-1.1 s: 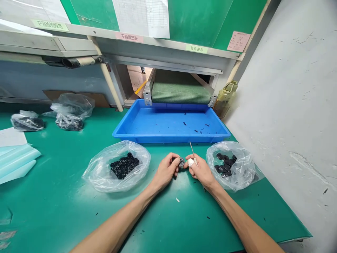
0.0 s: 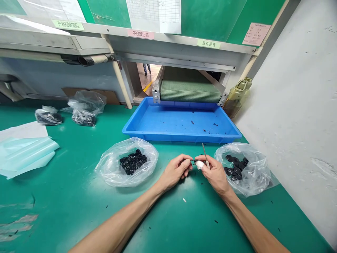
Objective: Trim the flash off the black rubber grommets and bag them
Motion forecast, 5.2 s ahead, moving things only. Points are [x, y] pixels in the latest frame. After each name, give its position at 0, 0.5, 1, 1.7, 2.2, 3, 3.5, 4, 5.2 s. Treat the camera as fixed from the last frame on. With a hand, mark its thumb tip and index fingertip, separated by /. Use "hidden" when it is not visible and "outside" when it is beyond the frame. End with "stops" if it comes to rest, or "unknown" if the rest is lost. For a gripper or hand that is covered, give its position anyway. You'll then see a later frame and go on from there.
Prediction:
thin metal trimming knife: [205, 155] [205, 156] [206, 154] [201, 158] [200, 158] [194, 153] [191, 153] stops
left hand: [191, 159]/[193, 161] [191, 160]/[191, 158] [193, 161]/[193, 166] [193, 162]/[190, 169] [192, 162]/[190, 168] [194, 161]/[193, 161] [195, 162]/[191, 160] [194, 161]/[189, 157] [194, 161]/[192, 161]
right hand: [198, 163]/[194, 161] [200, 167]/[195, 162] [200, 166]/[196, 158] [196, 170]/[192, 160] [196, 169]/[192, 161] [195, 167]/[193, 161] [196, 167]/[192, 163] [194, 168]/[187, 155] [195, 168]/[190, 161]

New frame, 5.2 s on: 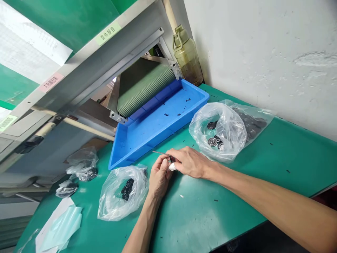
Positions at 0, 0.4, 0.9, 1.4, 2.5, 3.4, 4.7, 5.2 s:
thin metal trimming knife: [162, 154] [168, 155] [170, 158] stops
left hand: [167, 159]/[170, 158] [167, 161]/[170, 154] [164, 164]/[168, 155] [164, 167]/[167, 157] [160, 166]/[168, 157] stops
right hand: [176, 164]/[168, 160] [176, 163]/[163, 156] [178, 162]/[160, 157] [178, 162]/[162, 158] stops

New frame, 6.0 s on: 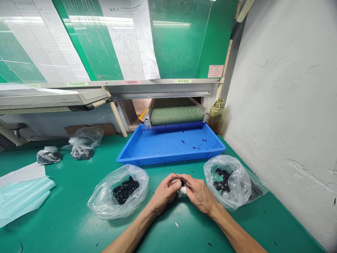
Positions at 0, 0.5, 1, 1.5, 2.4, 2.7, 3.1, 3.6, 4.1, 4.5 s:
left hand: [181, 181]/[183, 180] [181, 181]/[183, 180] [181, 181]/[182, 180] [181, 181]/[183, 180] [181, 181]/[183, 180] [182, 182]/[183, 180] [181, 181]/[183, 180] [181, 181]/[183, 179] [180, 184]/[182, 180] [182, 188]/[183, 180]

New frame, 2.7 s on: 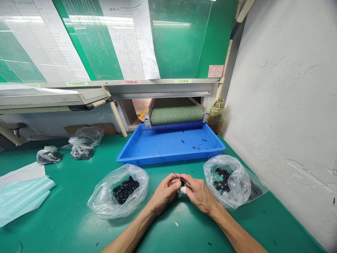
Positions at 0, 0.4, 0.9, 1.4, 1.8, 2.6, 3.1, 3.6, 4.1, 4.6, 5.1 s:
left hand: [181, 181]/[183, 180] [181, 181]/[183, 180] [181, 181]/[183, 179] [180, 184]/[182, 180] [182, 188]/[183, 180] [182, 188]/[182, 181] [181, 189]/[182, 183] [181, 190]/[182, 181] [181, 190]/[182, 182] [181, 188]/[181, 182] [178, 182]/[179, 179]
right hand: [189, 188]/[175, 174] [188, 188]/[176, 174] [189, 188]/[175, 174] [188, 188]/[180, 177] [187, 188]/[183, 178] [187, 188]/[182, 179] [187, 188]/[182, 178] [189, 188]/[181, 178] [189, 187]/[181, 178] [189, 188]/[180, 178] [188, 186]/[184, 184]

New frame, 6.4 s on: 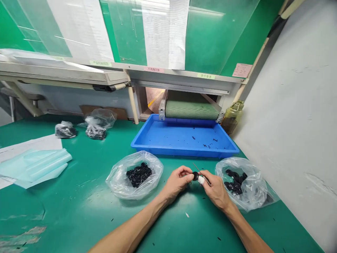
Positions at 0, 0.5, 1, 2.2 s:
black rubber grommet: [195, 176] [207, 175] [220, 174] hidden
thin metal trimming knife: [202, 174] [196, 174] [193, 173] [197, 168]

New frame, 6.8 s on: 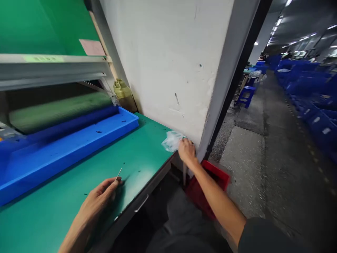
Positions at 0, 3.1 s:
thin metal trimming knife: [118, 176] [128, 174]
clear plastic bag of round black grommets: [174, 142] [182, 137]
right hand: [182, 145]/[178, 143] [185, 140]/[187, 140]

